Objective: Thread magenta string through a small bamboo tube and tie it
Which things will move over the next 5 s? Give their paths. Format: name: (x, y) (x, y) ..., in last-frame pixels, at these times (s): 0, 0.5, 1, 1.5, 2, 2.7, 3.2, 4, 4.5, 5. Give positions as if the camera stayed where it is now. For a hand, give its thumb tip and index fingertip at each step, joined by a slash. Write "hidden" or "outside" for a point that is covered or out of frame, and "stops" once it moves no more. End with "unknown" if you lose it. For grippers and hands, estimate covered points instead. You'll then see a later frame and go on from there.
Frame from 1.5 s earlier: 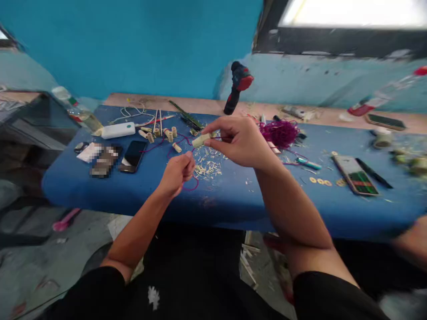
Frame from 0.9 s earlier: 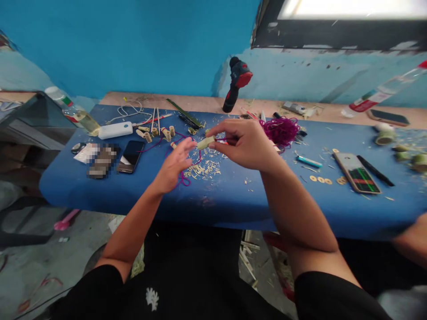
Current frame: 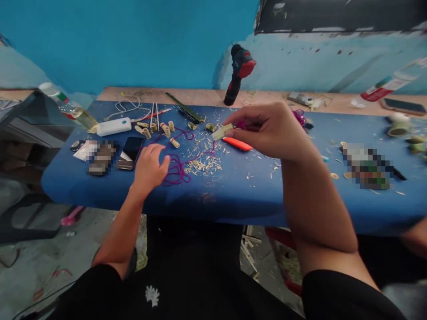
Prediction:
small bamboo tube: (222, 132) (203, 145) (216, 143) (207, 166) (219, 185) (181, 201) (187, 185) (195, 164) stops
length of magenta string: (176, 171) (190, 179) (175, 173) (163, 177) (175, 176) (178, 179) (213, 166) (174, 179) stops
tangled bundle of magenta string: (300, 118) (300, 118) (300, 118) (300, 118) (300, 118) (253, 133) (255, 145) (261, 151) (264, 153) (260, 149)
orange utility knife: (237, 143) (237, 143) (237, 143) (237, 143) (237, 143) (237, 143) (237, 141) (289, 168) (403, 183) (305, 182)
left hand: (169, 157)/(169, 151) (194, 147)/(189, 162) (156, 160)/(153, 173) (196, 166)/(196, 157) (223, 179)/(214, 191) (181, 192)/(185, 206) (194, 168)/(197, 163) (243, 169)/(241, 171) (234, 157)/(237, 160) (234, 157)/(234, 161)
right hand: (221, 134)/(223, 129) (204, 148)/(207, 142) (216, 147)/(219, 142) (208, 170)/(207, 165) (219, 188)/(217, 174) (251, 162)/(249, 161) (240, 142)/(242, 139) (279, 172)/(281, 177) (411, 180)/(381, 155) (304, 185)/(300, 181)

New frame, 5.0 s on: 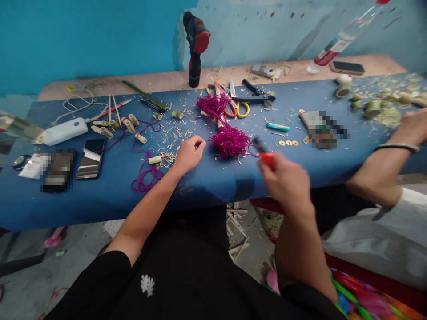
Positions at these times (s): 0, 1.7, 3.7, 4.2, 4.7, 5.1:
tangled bundle of magenta string: (225, 132) (225, 132) hidden hidden (262, 96) (262, 96)
orange utility knife: (266, 156) (238, 150) hidden hidden hidden (222, 137)
left hand: (203, 143)/(204, 147) (206, 140)/(209, 144) (198, 145)/(202, 147) (202, 151)/(208, 150) (204, 157)/(213, 151) (207, 154)/(202, 128)
right hand: (265, 160)/(264, 155) (222, 163)/(236, 134) unknown

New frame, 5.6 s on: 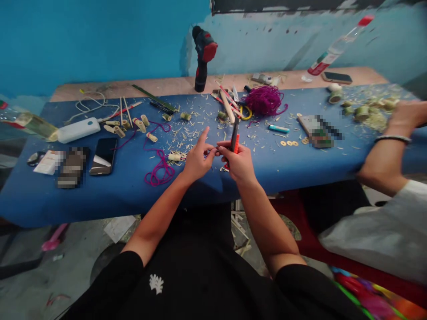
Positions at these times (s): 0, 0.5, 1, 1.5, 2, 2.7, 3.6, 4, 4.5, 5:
small bamboo tube: (175, 156) (178, 158) (174, 134) (185, 108) (172, 64) (185, 67) (184, 58) (184, 53) (183, 55) (191, 67)
length of magenta string: (160, 172) (170, 173) (166, 169) (168, 157) (174, 140) (173, 132) stops
orange utility knife: (236, 140) (260, 142) (260, 131) (216, 134) (218, 128) stops
left hand: (216, 152)/(212, 129) (172, 159)/(177, 154) (176, 139)/(174, 139) (184, 111)/(178, 119) (167, 62)/(176, 78) (181, 65)/(184, 73) (183, 60)/(185, 67) (179, 41)/(177, 69) (181, 55)/(181, 62) (188, 68)/(192, 73)
right hand: (218, 147)/(219, 145) (236, 153)/(240, 145) (237, 142)/(239, 139) (210, 137)/(211, 125) (190, 64)/(189, 69) (195, 58)/(193, 67) (198, 53)/(196, 63) (193, 49)/(192, 59) (188, 63)/(187, 75) (196, 56)/(196, 64)

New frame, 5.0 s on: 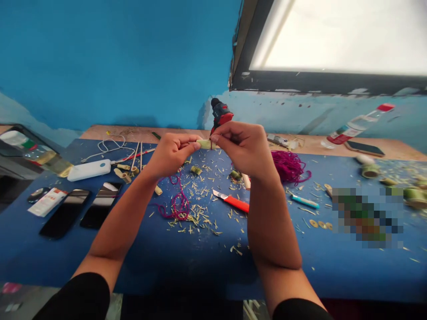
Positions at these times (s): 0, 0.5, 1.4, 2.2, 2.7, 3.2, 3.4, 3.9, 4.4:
small bamboo tube: (206, 144) (199, 127) (194, 129) (203, 142) (204, 144) (192, 132) (185, 124) (198, 138) (205, 136)
left hand: (203, 146)/(207, 147) (197, 128)/(198, 135) (199, 131)/(199, 122) (200, 145)/(210, 135) (205, 150)/(215, 140) (196, 140)/(197, 124) (187, 129)/(188, 118) (197, 143)/(204, 132) (206, 135)/(207, 132)
right hand: (212, 137)/(212, 142) (201, 136)/(199, 131) (208, 135)/(200, 139) (217, 136)/(211, 144) (213, 133)/(210, 139) (196, 140)/(197, 144) (199, 139)/(199, 144) (213, 138)/(212, 143) (215, 133)/(215, 130)

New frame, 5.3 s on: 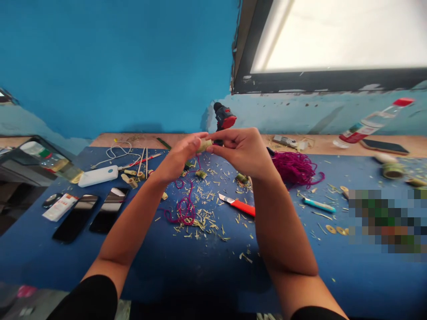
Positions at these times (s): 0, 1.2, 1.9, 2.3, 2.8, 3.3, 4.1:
small bamboo tube: (205, 145) (210, 153) (216, 149) (215, 147) (206, 144) (214, 155) (196, 139)
left hand: (200, 136)/(204, 142) (210, 151)/(214, 151) (215, 161)/(225, 140) (215, 157)/(221, 139) (205, 147)/(213, 140) (215, 157)/(222, 148) (198, 141)/(203, 131)
right hand: (205, 147)/(205, 142) (221, 156)/(223, 162) (215, 146)/(220, 149) (213, 148)/(217, 151) (220, 148)/(219, 153) (217, 142)/(219, 148) (205, 147)/(203, 151)

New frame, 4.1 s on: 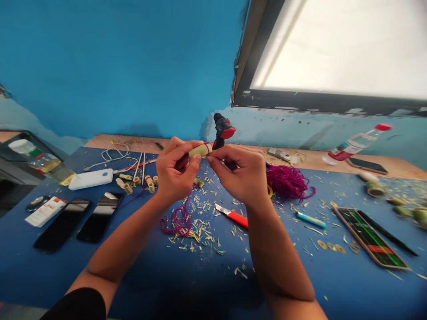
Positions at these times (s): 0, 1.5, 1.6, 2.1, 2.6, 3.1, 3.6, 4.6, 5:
small bamboo tube: (200, 151) hidden hidden hidden (207, 164) (209, 170) (211, 168) (212, 165) (201, 166)
length of magenta string: (177, 219) (178, 230) (179, 232) (175, 239) (175, 239) (174, 243) (177, 240) (178, 238) (177, 235)
left hand: (202, 153)/(208, 144) (206, 169)/(221, 170) (207, 170)/(221, 172) (208, 174)/(226, 177) (203, 167)/(209, 152) (203, 172)/(210, 166) (206, 172)/(208, 167) (214, 172)/(215, 155) (218, 169)/(212, 159)
right hand: (208, 159)/(206, 163) (212, 173)/(223, 170) (216, 173)/(224, 170) (218, 173)/(225, 168) (211, 163)/(216, 165) (214, 171)/(220, 169) (213, 165)/(220, 168) (214, 163)/(217, 158) (201, 166)/(207, 162)

